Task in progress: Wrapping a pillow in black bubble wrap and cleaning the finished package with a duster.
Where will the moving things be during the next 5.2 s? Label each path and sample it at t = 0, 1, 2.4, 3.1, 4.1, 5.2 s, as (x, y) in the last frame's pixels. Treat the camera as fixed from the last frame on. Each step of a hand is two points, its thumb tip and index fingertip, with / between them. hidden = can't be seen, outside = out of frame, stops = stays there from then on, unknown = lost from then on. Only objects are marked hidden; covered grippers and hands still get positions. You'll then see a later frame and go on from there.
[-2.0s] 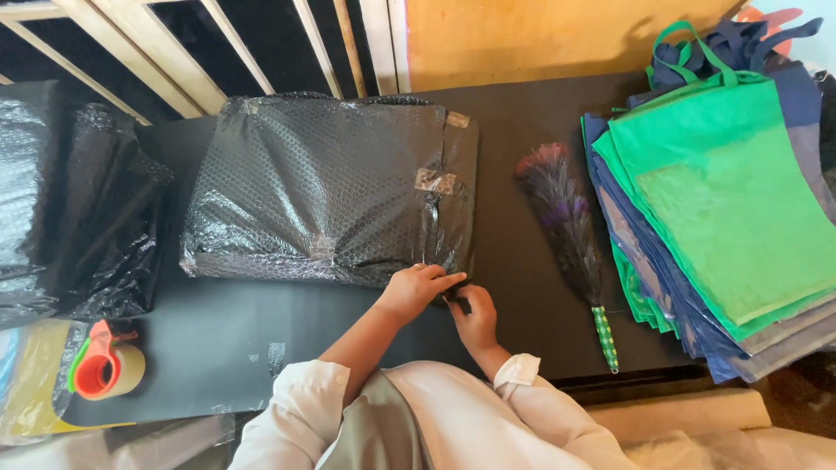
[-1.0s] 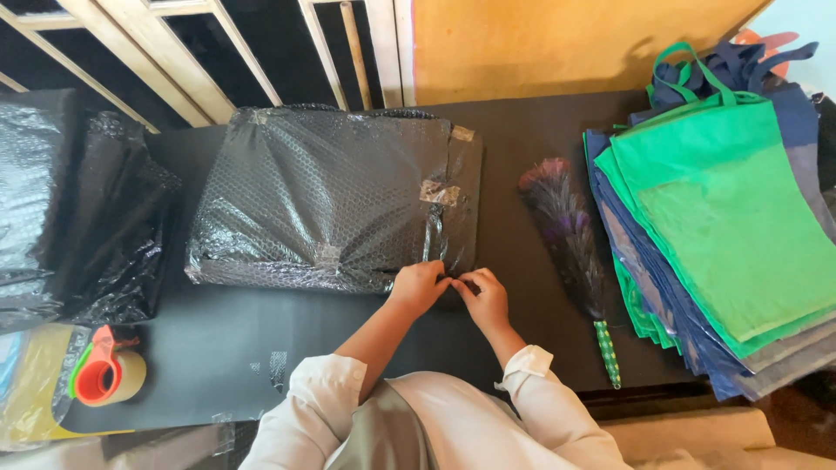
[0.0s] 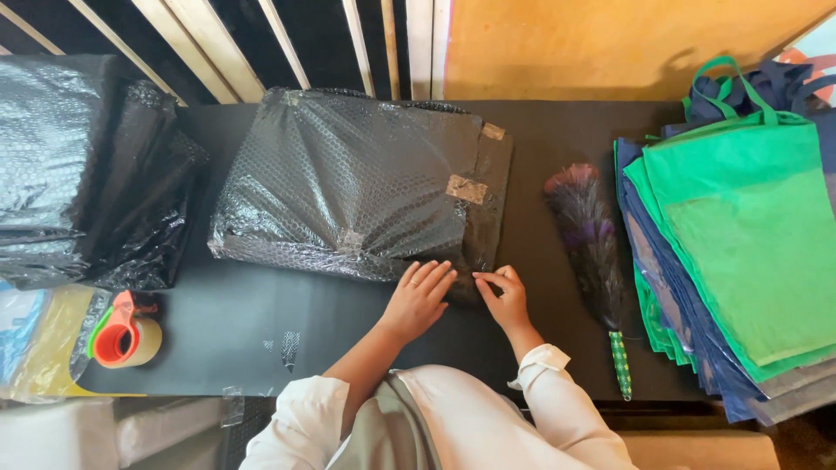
piece of clear tape: (232, 406) (232, 406) (231, 401) (416, 328) (473, 279) (450, 304)
left hand: (446, 305)/(456, 272) (449, 267)/(452, 262) (230, 411)/(225, 414) (404, 320)/(407, 313) (457, 276)/(469, 259) (437, 273)/(436, 242)
right hand: (477, 279)/(475, 273) (466, 278)/(475, 275) (459, 270)/(479, 274) (490, 260)/(478, 275) (490, 261)/(477, 275) (522, 287)/(519, 276)

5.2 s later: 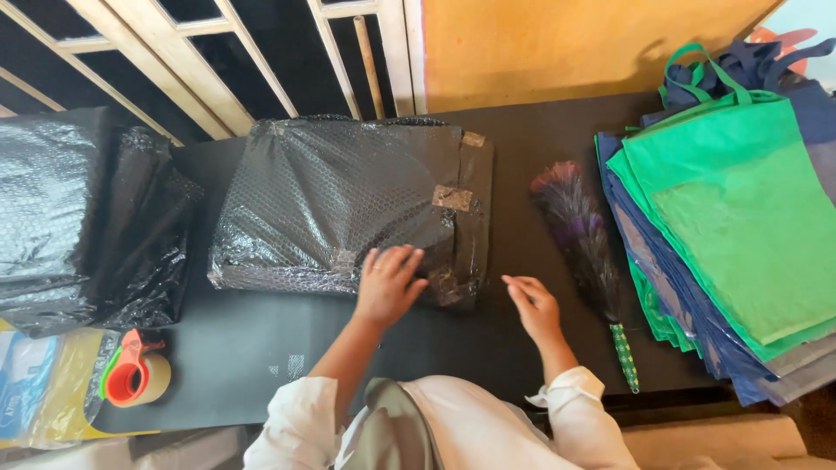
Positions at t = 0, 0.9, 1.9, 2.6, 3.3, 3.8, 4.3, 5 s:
pillow wrapped in black bubble wrap: (354, 210) (356, 207) (360, 264) (360, 268) (354, 269) (359, 267) stops
feather duster with green handle: (589, 261) (515, 211) (249, 289) (284, 195) (273, 218) (324, 200) (377, 250) (383, 242)
left hand: (425, 282)/(420, 251) (240, 261)/(214, 263) (246, 312)/(224, 289) (232, 317)/(215, 297) (260, 345)/(214, 302) (294, 361)/(246, 311) stops
right hand: (510, 286)/(507, 276) (475, 286)/(481, 294) (311, 365)/(307, 342) (324, 256)/(318, 240) (329, 267)/(326, 250) (354, 257)/(356, 243) (430, 296)/(431, 282) (437, 299)/(435, 283)

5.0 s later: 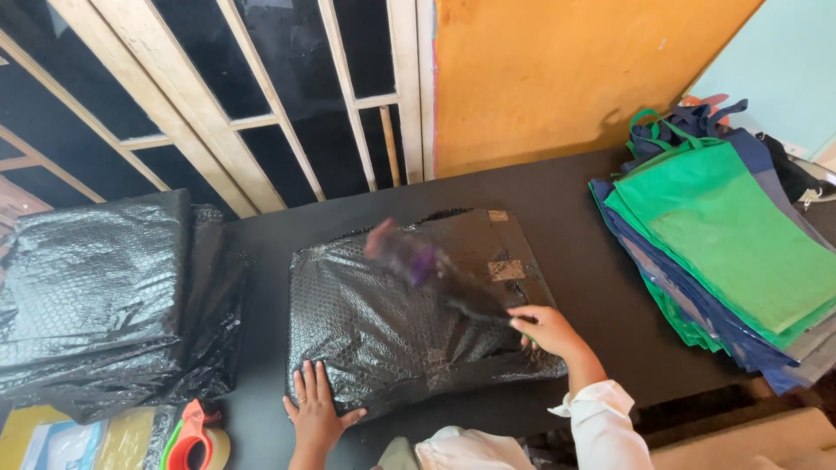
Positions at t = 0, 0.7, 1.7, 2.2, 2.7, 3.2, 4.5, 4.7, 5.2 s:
feather duster with green handle: (451, 282) (470, 262) (498, 324) (562, 276) (530, 303) (600, 296) (597, 300) (597, 298) (581, 260)
left hand: (368, 411)/(316, 364) (366, 411)/(317, 364) (367, 411)/(316, 364) (367, 410)/(317, 364) (366, 410)/(317, 364) (302, 391)/(284, 375) (321, 383)/(290, 362) (321, 383)/(289, 365) (322, 392)/(289, 378)
right hand: (515, 322)/(507, 311) (514, 308)/(509, 297) (582, 368)/(572, 361) (605, 336)/(600, 325) (590, 359)/(586, 349) (596, 355)/(602, 341) (538, 333)/(562, 310) (585, 327)/(599, 318) (588, 325)/(588, 318)

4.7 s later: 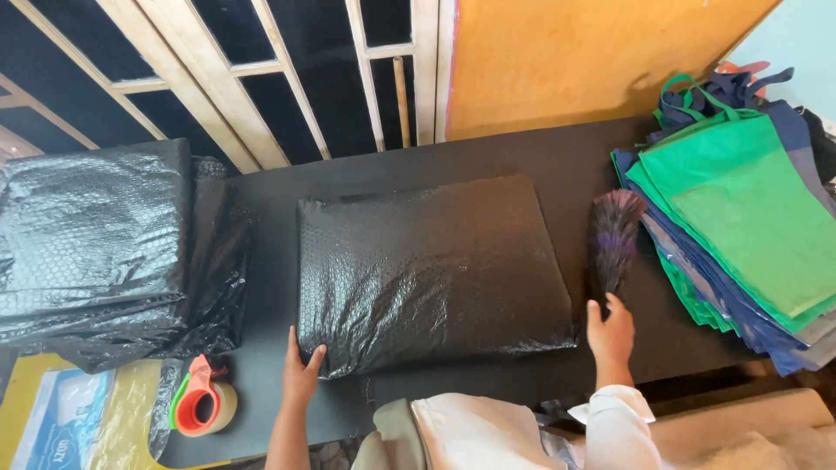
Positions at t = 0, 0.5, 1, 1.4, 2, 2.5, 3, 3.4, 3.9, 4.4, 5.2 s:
feather duster with green handle: (610, 274) (597, 234) (382, 280) (367, 246) (414, 213) (401, 233) (436, 310) (486, 224) (489, 233) (448, 294) (534, 269)
left hand: (323, 346)/(291, 326) (324, 354)/(291, 338) (362, 359)/(307, 326) stops
right hand: (593, 302)/(608, 293) (597, 301)/(598, 294) (479, 303)/(474, 289) (464, 294)/(460, 274) (469, 271)/(470, 256) (479, 282)/(478, 271) (537, 317)/(527, 309) (552, 287)/(547, 274) (556, 293)/(552, 283) (547, 314)/(535, 306) (620, 324)/(610, 318)

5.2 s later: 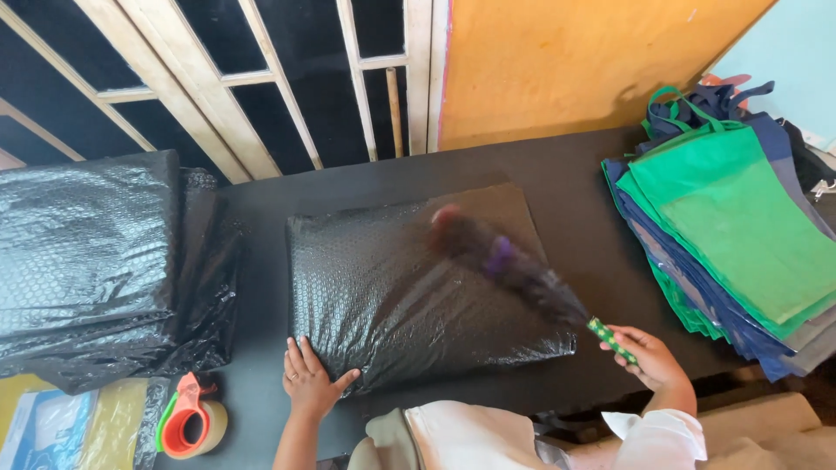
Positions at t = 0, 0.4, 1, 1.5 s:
feather duster with green handle: (529, 281) (517, 264) (564, 244) (525, 282)
right hand: (615, 335)/(605, 329) (610, 327)/(599, 316) (630, 315)/(625, 304) (614, 330)/(605, 323)

